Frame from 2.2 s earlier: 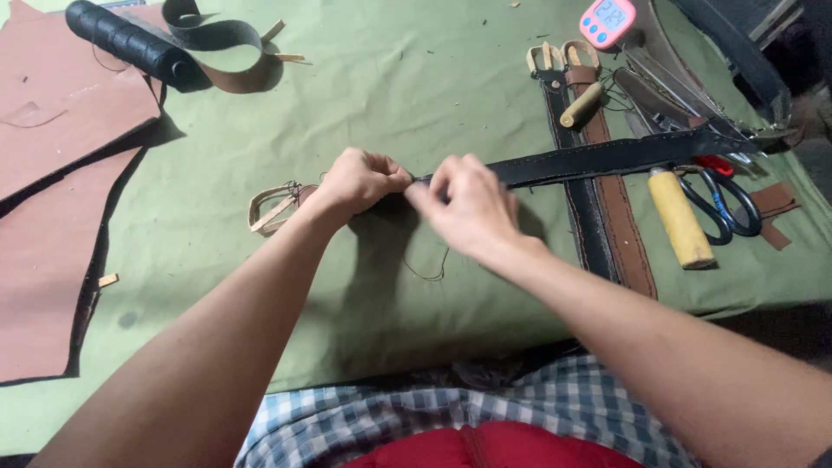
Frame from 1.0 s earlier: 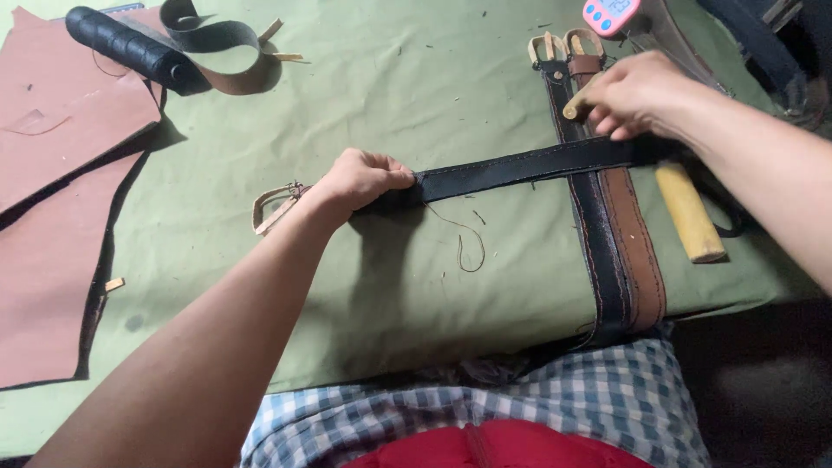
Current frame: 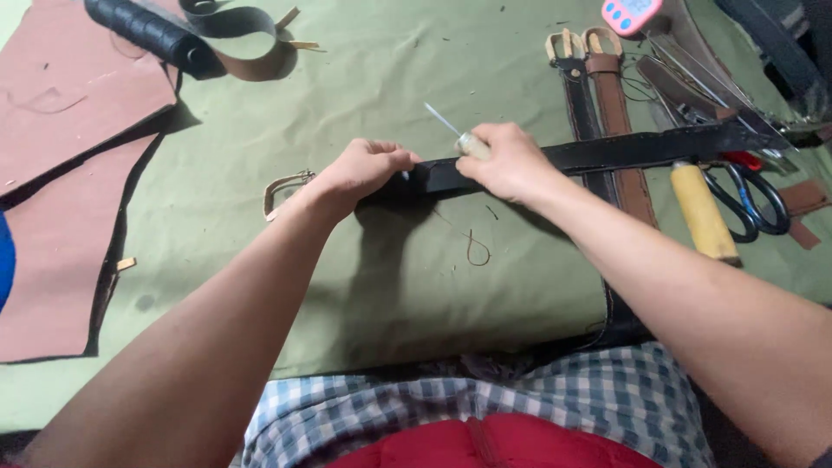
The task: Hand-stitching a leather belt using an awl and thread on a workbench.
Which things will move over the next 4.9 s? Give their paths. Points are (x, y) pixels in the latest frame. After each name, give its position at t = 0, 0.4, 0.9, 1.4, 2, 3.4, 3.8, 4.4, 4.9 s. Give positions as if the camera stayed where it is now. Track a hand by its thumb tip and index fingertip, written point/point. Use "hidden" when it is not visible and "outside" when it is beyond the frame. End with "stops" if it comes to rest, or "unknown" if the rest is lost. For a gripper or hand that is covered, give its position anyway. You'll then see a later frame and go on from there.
black leather belt with buckle: (553, 157) (548, 159) (548, 157) (548, 157) (534, 162) stops
awl with slim pale wooden handle: (471, 144) (476, 147) (478, 145) (481, 147) (458, 183) (479, 238) stops
thin brown stitching thread: (469, 234) (469, 234) (439, 197) (442, 200) (483, 264) stops
left hand: (425, 165)/(422, 170) (441, 142)/(441, 158) (407, 152)/(404, 159) (370, 148)/(371, 141) (421, 172)/(417, 170) (427, 172)/(422, 167) stops
right hand: (459, 163)/(462, 148) (460, 165)/(457, 151) (461, 165)/(459, 158) (463, 164)/(461, 158) (447, 192)/(457, 200) (439, 198)/(445, 170) (443, 202)/(451, 176) stops

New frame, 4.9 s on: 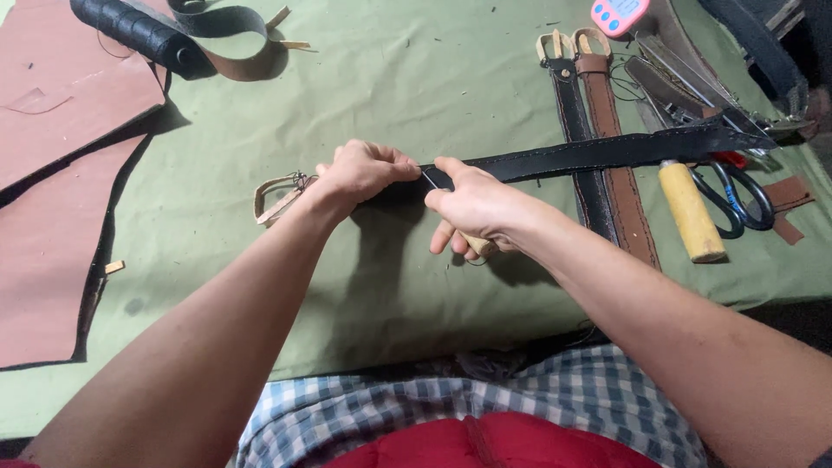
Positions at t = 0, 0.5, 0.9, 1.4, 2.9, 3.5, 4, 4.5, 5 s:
awl with slim pale wooden handle: (473, 239) (473, 234) (473, 229) (474, 224) (444, 183) (456, 193) (468, 240) (460, 232) (451, 216)
left hand: (421, 170)/(414, 167) (423, 172)/(415, 167) (422, 171)/(415, 165) (419, 180)/(420, 173) (407, 157)/(419, 149) (418, 158)/(411, 173) (407, 144)/(408, 146) (403, 136)/(406, 137) (427, 178)/(414, 162)
right hand: (435, 201)/(447, 171) (434, 201)/(445, 172) (433, 197)/(447, 171) (429, 200)/(445, 169) (432, 187)/(448, 156) (435, 181)/(441, 160) (437, 178)/(443, 155) (430, 186)/(446, 153) (439, 176)/(443, 156)

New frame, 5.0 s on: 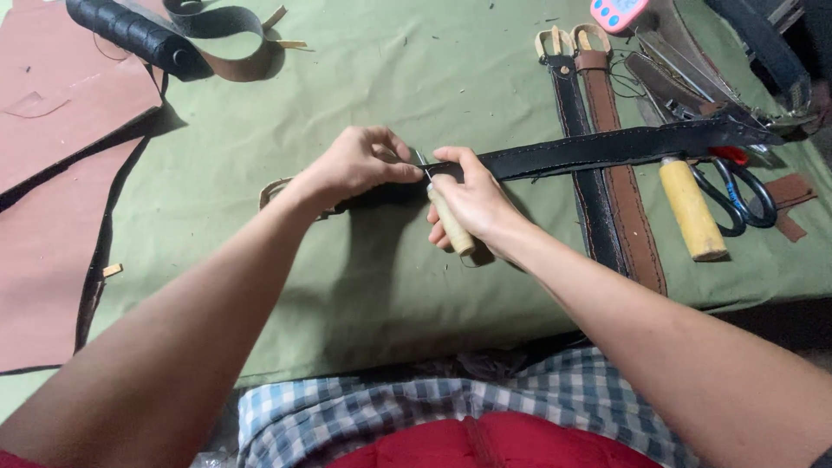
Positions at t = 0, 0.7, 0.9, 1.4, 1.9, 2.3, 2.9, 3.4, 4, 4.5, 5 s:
awl with slim pale wooden handle: (447, 218) (442, 234) (444, 235) (448, 233) (451, 233) (449, 236) (444, 251) (452, 220) (466, 225) (479, 200) (615, 100)
left hand: (422, 180)/(409, 164) (419, 180)/(414, 174) (416, 177)/(410, 174) (407, 141)/(407, 132) (411, 152)/(410, 141) (399, 160)/(399, 152) (410, 171)/(406, 167) (413, 172)/(415, 168) (412, 171)/(410, 169) (412, 179)/(411, 176) (405, 177)/(410, 182)
right hand: (434, 179)/(438, 158) (419, 202)/(428, 171) (420, 205)/(426, 175) (423, 200)/(430, 168) (426, 201)/(430, 168) (422, 199)/(429, 168) (420, 215)/(441, 177) (434, 183)/(430, 181) (446, 195)/(436, 177) (456, 175)/(440, 168) (609, 120)/(604, 77)

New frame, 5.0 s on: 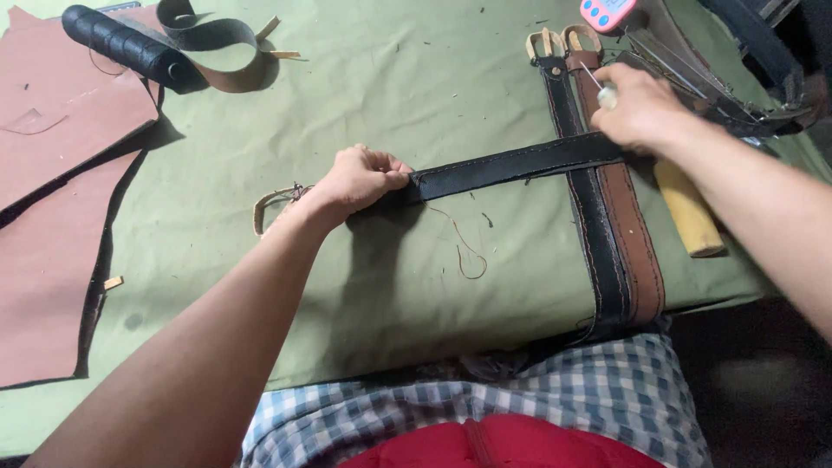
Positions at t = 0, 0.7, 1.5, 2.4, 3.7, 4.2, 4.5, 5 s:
thin brown stitching thread: (460, 238) (458, 239) (458, 237) (464, 247) (465, 244) (466, 266) (460, 234) (454, 230)
left hand: (402, 180)/(408, 185) (404, 182)/(405, 178) (408, 185)/(406, 183) (397, 178)/(401, 165) (405, 180)/(404, 177) (400, 180)/(400, 176) (404, 183)/(404, 176) (407, 182)/(406, 171)
right hand: (603, 117)/(596, 75) (422, 180)/(424, 170) (427, 188)/(429, 188) (428, 198)/(431, 191) (428, 184)/(435, 187) (424, 199)/(429, 197) (433, 174)/(436, 177) (419, 169)/(421, 170)

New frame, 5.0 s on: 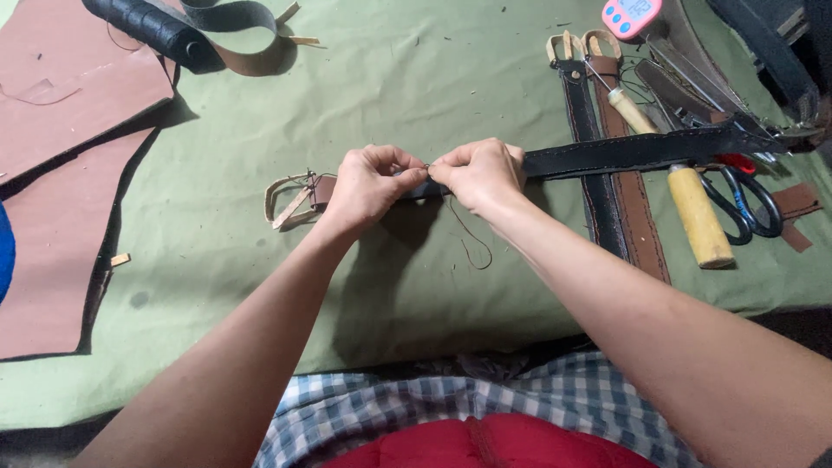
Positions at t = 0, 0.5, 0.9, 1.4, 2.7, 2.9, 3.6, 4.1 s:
right hand: (436, 167)/(436, 168) (427, 166)/(443, 170) (432, 170)/(445, 172) (439, 170)/(444, 174) (437, 164)/(445, 166) (436, 167)/(442, 167) (446, 179)/(454, 156) (440, 162)/(437, 171)

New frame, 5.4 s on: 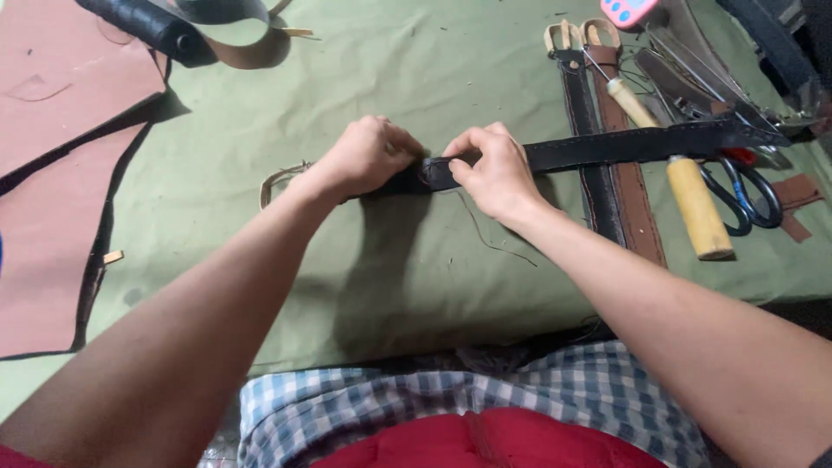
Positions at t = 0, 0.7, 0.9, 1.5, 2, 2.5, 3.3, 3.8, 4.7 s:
thin brown stitching thread: (481, 237) (474, 220) (472, 220) (474, 234) (464, 229) (448, 218) (449, 219) (450, 221) (462, 236)
left hand: (411, 157)/(423, 151) (362, 138)/(359, 135) (356, 153)/(357, 148) (413, 164)/(409, 161) (402, 162)/(398, 166) (420, 162)/(416, 149) (410, 159)/(407, 158) (405, 158)/(401, 158) (431, 179)/(423, 177)
right hand: (454, 168)/(448, 155) (447, 167)/(444, 154) (443, 166)/(442, 155) (445, 169)/(441, 159) (447, 163)/(445, 156) (452, 165)/(445, 154) (445, 159)/(444, 157) (441, 159)/(443, 157) (428, 163)/(430, 176)

